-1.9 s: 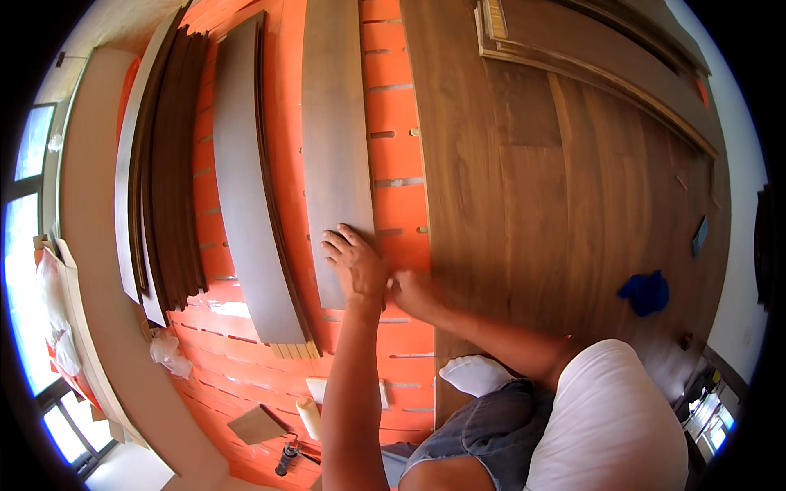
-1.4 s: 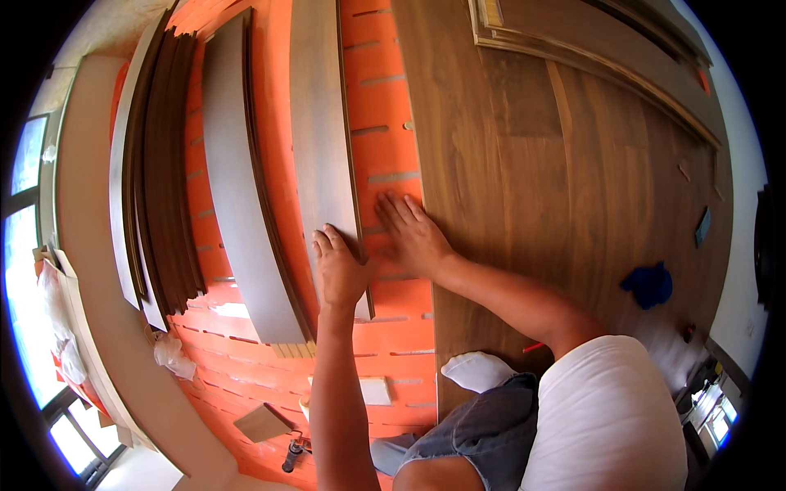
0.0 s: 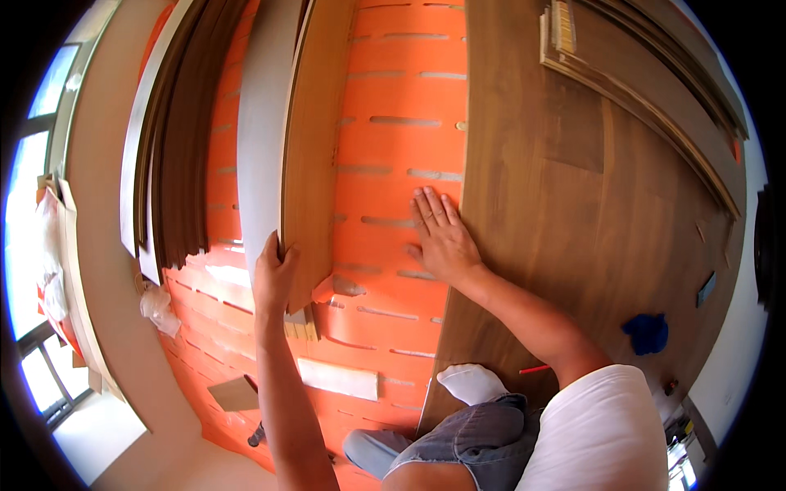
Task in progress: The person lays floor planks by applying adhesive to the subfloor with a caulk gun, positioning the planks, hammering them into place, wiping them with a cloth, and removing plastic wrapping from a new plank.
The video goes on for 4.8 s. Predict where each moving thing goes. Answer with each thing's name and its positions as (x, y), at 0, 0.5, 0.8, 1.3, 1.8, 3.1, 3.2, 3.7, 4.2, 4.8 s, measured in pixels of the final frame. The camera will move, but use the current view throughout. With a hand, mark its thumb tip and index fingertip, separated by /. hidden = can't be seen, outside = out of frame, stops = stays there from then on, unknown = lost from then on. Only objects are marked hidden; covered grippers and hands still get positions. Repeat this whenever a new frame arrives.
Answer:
brown floor plank with grooved tan underside: (317, 123) (313, 143) (316, 150) (315, 158) (309, 162) (301, 142) (298, 125) (388, 104) (469, 101) (371, 375)
left hand: (296, 246)/(291, 239) (305, 249)/(290, 244) (313, 249)/(294, 248) (312, 249)/(295, 243) (311, 249)/(287, 235) (279, 243)/(270, 226) (279, 246)/(270, 230) (436, 237)/(405, 211) (447, 343)/(430, 316) (297, 354)/(260, 309)
right hand: (408, 246)/(416, 202) (398, 252)/(398, 223) (332, 300)/(326, 284) (333, 294)/(329, 286) (347, 288)/(341, 282) (361, 292)/(361, 287) (358, 278)/(358, 273) (407, 94)/(406, 113) (524, 142)/(530, 167) (491, 356)/(520, 338)

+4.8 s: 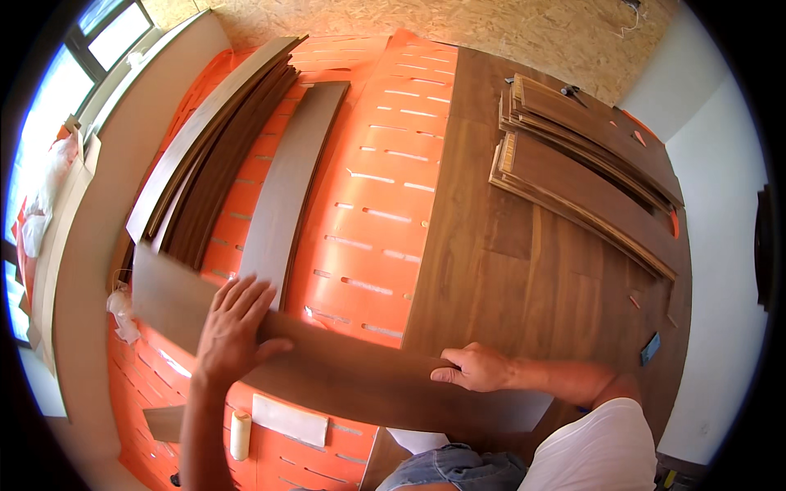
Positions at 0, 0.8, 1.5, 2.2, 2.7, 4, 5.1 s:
brown floor plank with grooved tan underside: (338, 372) (375, 243) (375, 165) (368, 172) (367, 179) (325, 259) (325, 259)
brown floor plank with grooved tan underside: (285, 190) (285, 190) (285, 190) (285, 190) (285, 190) (261, 228) (343, 182)
brown floor plank with grooved tan underside: (258, 361) (258, 361) (258, 361) (258, 361) (258, 361) (258, 361) (275, 236)
left hand: (282, 344)/(271, 293) (317, 316)/(315, 338) (366, 309)/(338, 281) (351, 272)/(355, 267) (339, 296)/(346, 301) (236, 327)/(231, 335) (246, 358)/(250, 358)
right hand: (434, 375)/(458, 369) (396, 342)/(389, 331) (373, 162)/(379, 164) (384, 219)/(400, 213) (367, 246)/(384, 241) (278, 318)/(287, 320) (356, 236)/(378, 243)

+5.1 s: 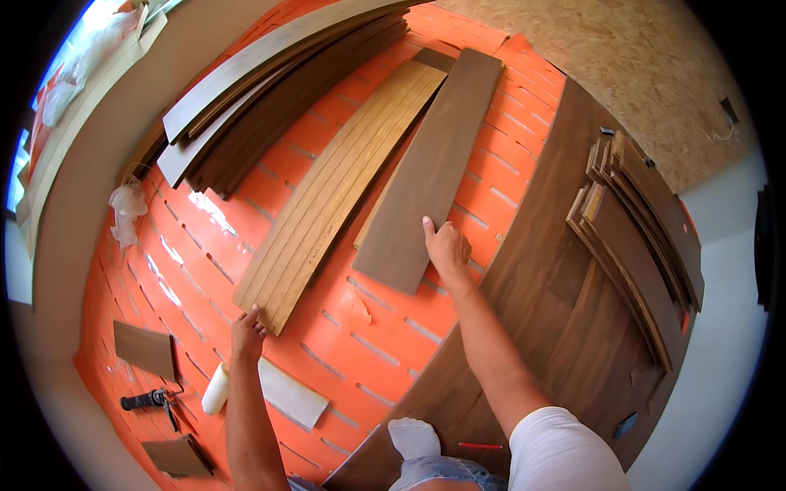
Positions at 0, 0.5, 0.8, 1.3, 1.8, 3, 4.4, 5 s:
brown floor plank with grooved tan underside: (436, 160) (447, 137) stops
brown floor plank with grooved tan underside: (332, 184) (343, 195) (398, 217) (401, 251) (401, 270) (406, 184) (408, 192) hidden
left hand: (254, 305)/(258, 306) (284, 346)/(269, 335) (331, 368)/(334, 363) (293, 417)/(302, 391) (313, 430)/(294, 414) (315, 336)/(317, 332) (307, 396)/(305, 391) outside
right hand: (428, 220)/(444, 235) (397, 166)/(387, 179) (427, 196)/(426, 191) (430, 250)/(424, 235) (431, 284)/(426, 263) (496, 299)/(494, 294) (435, 226)/(424, 243) unknown

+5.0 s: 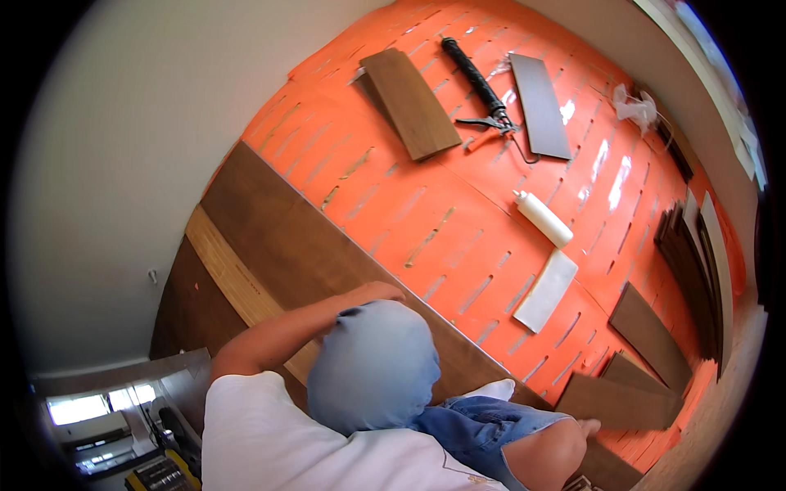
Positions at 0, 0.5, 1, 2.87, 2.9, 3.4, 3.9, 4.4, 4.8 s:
brown floor plank with grooved tan underside: hidden hidden (569, 183) (325, 179) (325, 180) (330, 182) (339, 197) stops
left hand: (399, 305)/(402, 300) (390, 295)/(393, 287) (341, 243)/(343, 231) (335, 146)/(329, 155) (335, 146)/(329, 155) (329, 147)/(326, 154) (326, 145)/(321, 146) (321, 152)/(318, 150) (318, 155)/(318, 150)

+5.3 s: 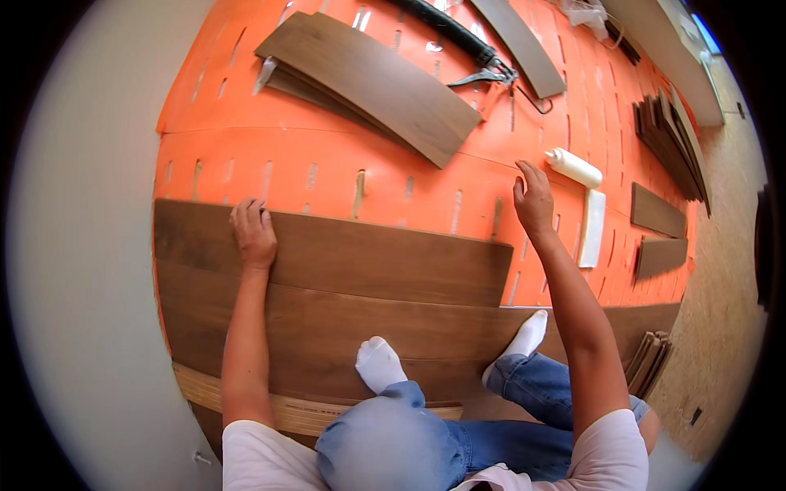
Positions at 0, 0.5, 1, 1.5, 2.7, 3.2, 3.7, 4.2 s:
brown floor plank with grooved tan underside: (332, 255) (303, 247) (298, 239) (292, 245) (417, 261) stops
left hand: (265, 213)/(261, 200) (274, 212)/(271, 207) (278, 210)/(275, 207) (273, 214)/(270, 203) (247, 203)/(243, 194) (272, 207)/(262, 197) (294, 230)/(279, 219) (308, 245)/(296, 233)
right hand: (517, 179)/(518, 162) (464, 192)/(462, 180) (403, 230)/(400, 219) (398, 232)/(398, 222) (605, 245)/(604, 244) (520, 415)/(518, 416) (487, 409)/(495, 411) (492, 403)/(492, 400)

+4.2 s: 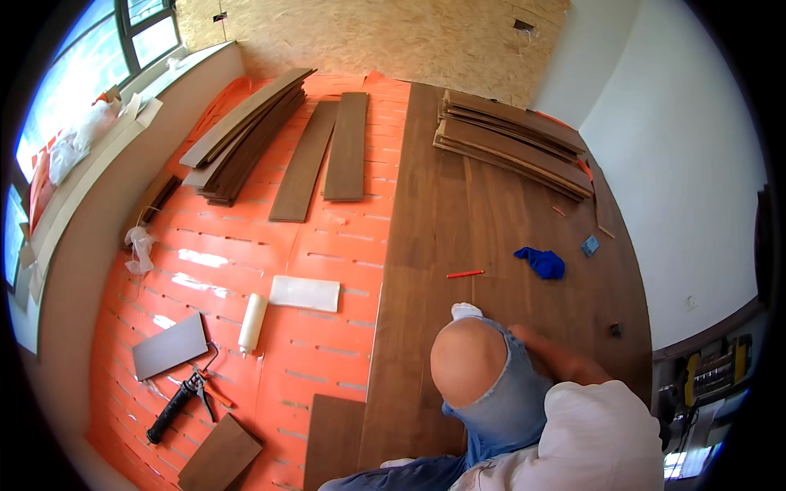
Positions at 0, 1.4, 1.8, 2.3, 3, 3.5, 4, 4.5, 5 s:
claw hammer: hidden (503, 109) (503, 109) (503, 109) (503, 108) (534, 100) (575, 209) (515, 166) (382, 77)
left hand: outside (405, 151)/(402, 151) (421, 126)/(417, 127) (421, 129)/(419, 127) (424, 132)/(421, 128) (427, 127)/(423, 124) (401, 201)/(396, 199) (423, 447)/(423, 454) (488, 417)/(483, 420)
right hand: (508, 339)/(508, 335) (491, 209)/(494, 202) (496, 215)/(498, 208) (506, 108)/(506, 109) (514, 118)/(515, 114) (541, 120)/(544, 120) (565, 236)/(574, 236) (502, 152)/(504, 155) (358, 81)/(356, 78)

